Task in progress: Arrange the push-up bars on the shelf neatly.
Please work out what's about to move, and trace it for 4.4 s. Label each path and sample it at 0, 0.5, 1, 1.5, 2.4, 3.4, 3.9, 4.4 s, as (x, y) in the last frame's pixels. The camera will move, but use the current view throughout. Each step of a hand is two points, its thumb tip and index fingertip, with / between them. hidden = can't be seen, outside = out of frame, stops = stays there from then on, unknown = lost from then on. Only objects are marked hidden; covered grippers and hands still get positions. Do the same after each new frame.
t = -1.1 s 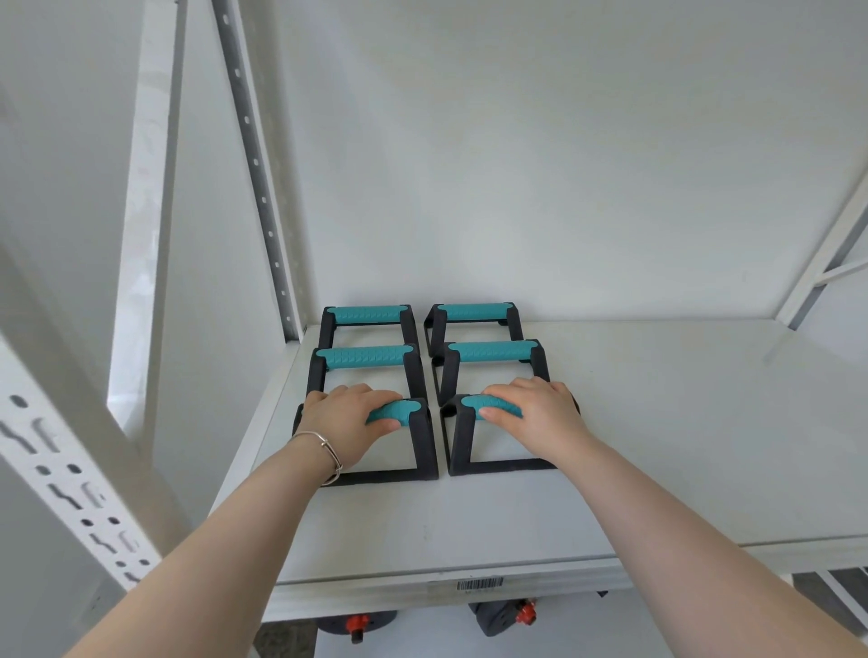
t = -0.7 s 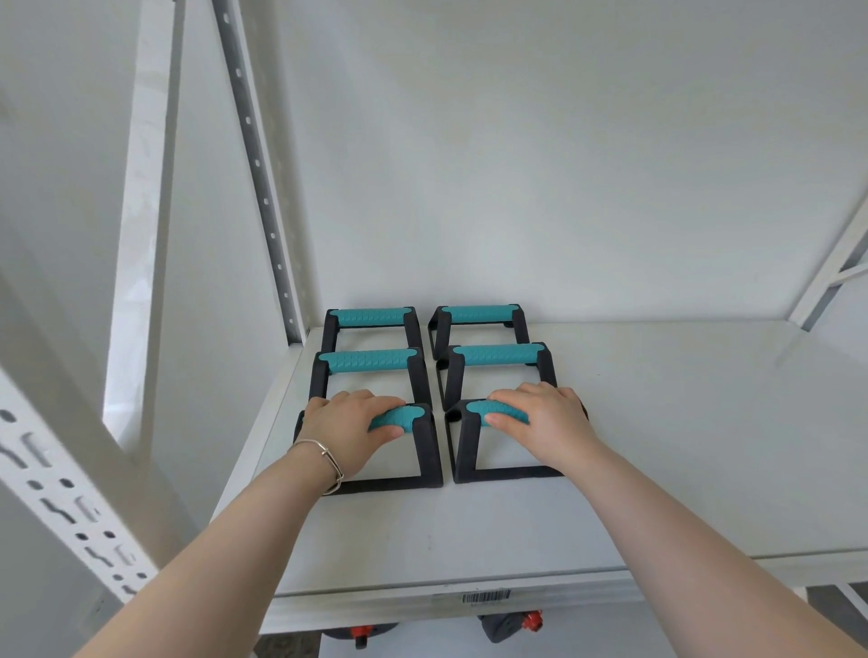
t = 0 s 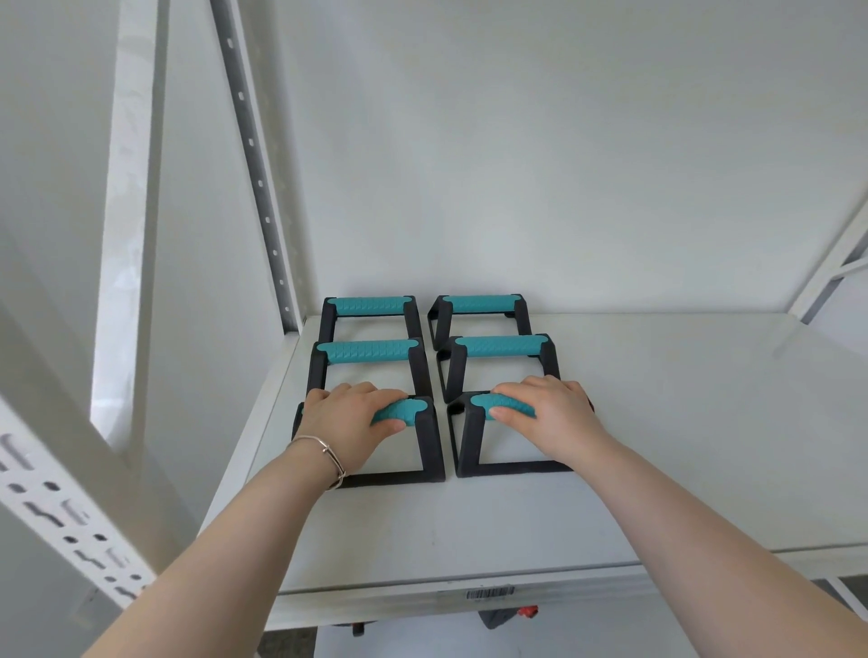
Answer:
left hand: (402, 410)/(406, 387) (402, 411)/(406, 388) (401, 411)/(405, 389) (401, 410)/(404, 389) (398, 304)/(382, 285) (385, 302)/(392, 296) stops
right hand: (495, 402)/(493, 392) (494, 403)/(491, 393) (496, 403)/(491, 396) (497, 404)/(494, 394) (475, 309)/(485, 288) (475, 302)/(464, 295) stops

